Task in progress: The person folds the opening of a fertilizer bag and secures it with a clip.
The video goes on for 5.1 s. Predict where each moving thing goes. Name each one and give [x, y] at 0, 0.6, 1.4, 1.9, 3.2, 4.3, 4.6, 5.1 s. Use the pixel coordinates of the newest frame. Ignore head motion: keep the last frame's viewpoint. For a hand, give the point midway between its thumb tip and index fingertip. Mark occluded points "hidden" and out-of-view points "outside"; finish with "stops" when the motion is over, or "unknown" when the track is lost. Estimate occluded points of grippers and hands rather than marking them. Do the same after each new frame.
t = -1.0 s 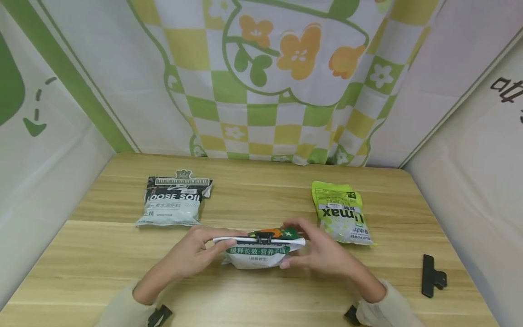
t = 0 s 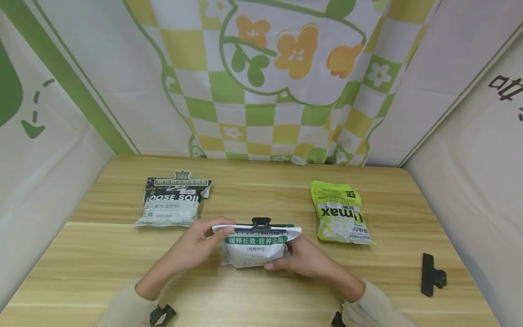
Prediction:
white fertilizer bag with green band: [257, 247] [257, 243] [260, 226] [258, 216] [257, 208] stops
black bag clip: [261, 226] [262, 217] [264, 195] [261, 186] [260, 184] stops
left hand: [230, 226] [231, 218] [235, 194] [231, 189] [232, 183] stops
right hand: [255, 247] [260, 245] [263, 234] [259, 224] [260, 211] stops

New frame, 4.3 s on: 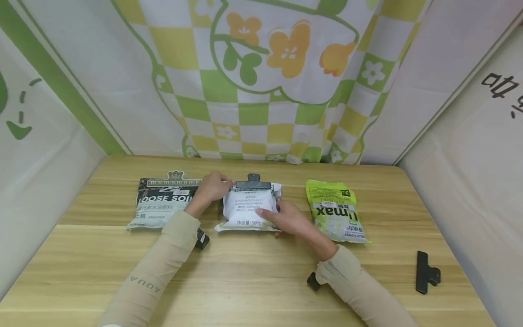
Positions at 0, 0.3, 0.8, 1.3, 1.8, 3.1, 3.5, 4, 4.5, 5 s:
left hand: [226, 182] [226, 182] [226, 181] [227, 175] [243, 166] [294, 177] [301, 188] [303, 185] [303, 187] [307, 190]
right hand: [254, 209] [254, 210] [254, 212] [262, 215] [272, 207] [332, 204] [345, 210] [347, 217] [339, 220] [338, 221]

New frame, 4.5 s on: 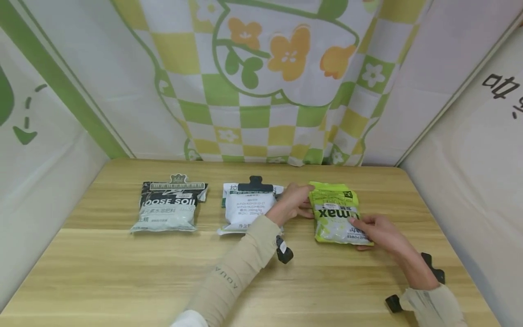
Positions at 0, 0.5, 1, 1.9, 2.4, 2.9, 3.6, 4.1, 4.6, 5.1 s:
lime green Umax fertilizer bag: [338, 213] [338, 212] [337, 211] [322, 204] [302, 209] [281, 218] [261, 239] [254, 249] [254, 254] [253, 255]
left hand: [305, 189] [309, 192] [308, 198] [294, 189] [272, 195] [252, 208] [233, 232] [227, 247] [231, 250] [240, 249]
right hand: [341, 222] [340, 223] [340, 219] [328, 212] [308, 217] [283, 233] [263, 249] [258, 257] [257, 259] [258, 250]

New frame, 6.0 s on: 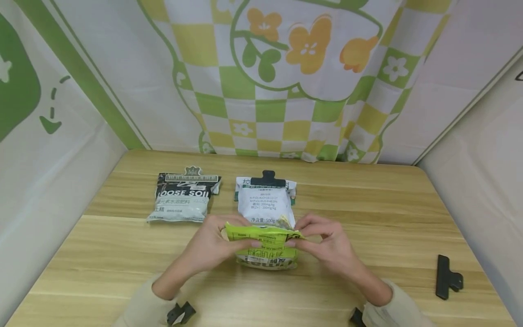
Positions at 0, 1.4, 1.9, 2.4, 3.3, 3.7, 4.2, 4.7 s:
left hand: [254, 239] [245, 227] [238, 231] [241, 214] [242, 237] [244, 240] [250, 234] [252, 250]
right hand: [285, 244] [287, 233] [288, 235] [280, 225] [278, 238] [278, 240] [285, 233] [292, 243]

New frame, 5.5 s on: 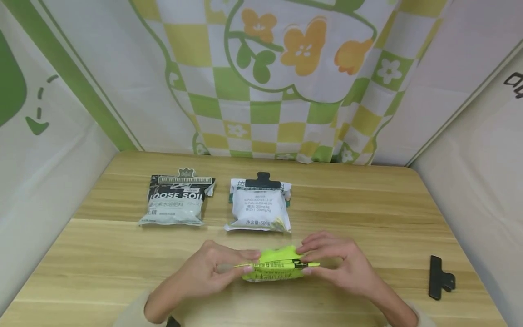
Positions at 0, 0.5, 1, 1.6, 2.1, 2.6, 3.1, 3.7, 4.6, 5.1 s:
black bag clip: [439, 278] [439, 278] [439, 278] [439, 278] [439, 278] [438, 284] [432, 274] [422, 259] [370, 255] [350, 252]
right hand: [295, 266] [333, 251] [379, 240] [414, 241] [431, 263] [431, 276] unknown

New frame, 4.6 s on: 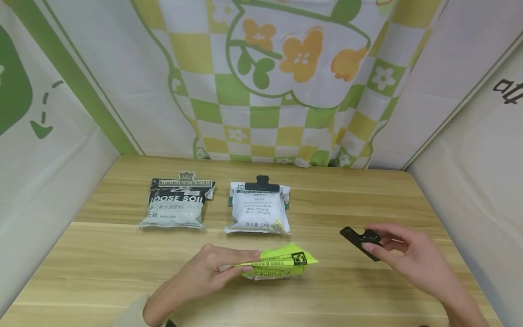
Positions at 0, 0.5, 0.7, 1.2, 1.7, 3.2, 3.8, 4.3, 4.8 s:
black bag clip: [364, 242] [345, 242] [338, 243] [316, 251] [301, 253] [281, 260] [277, 256] stops
right hand: [355, 235] [335, 241] [327, 244] [305, 255] [289, 259] [273, 266] [269, 264] stops

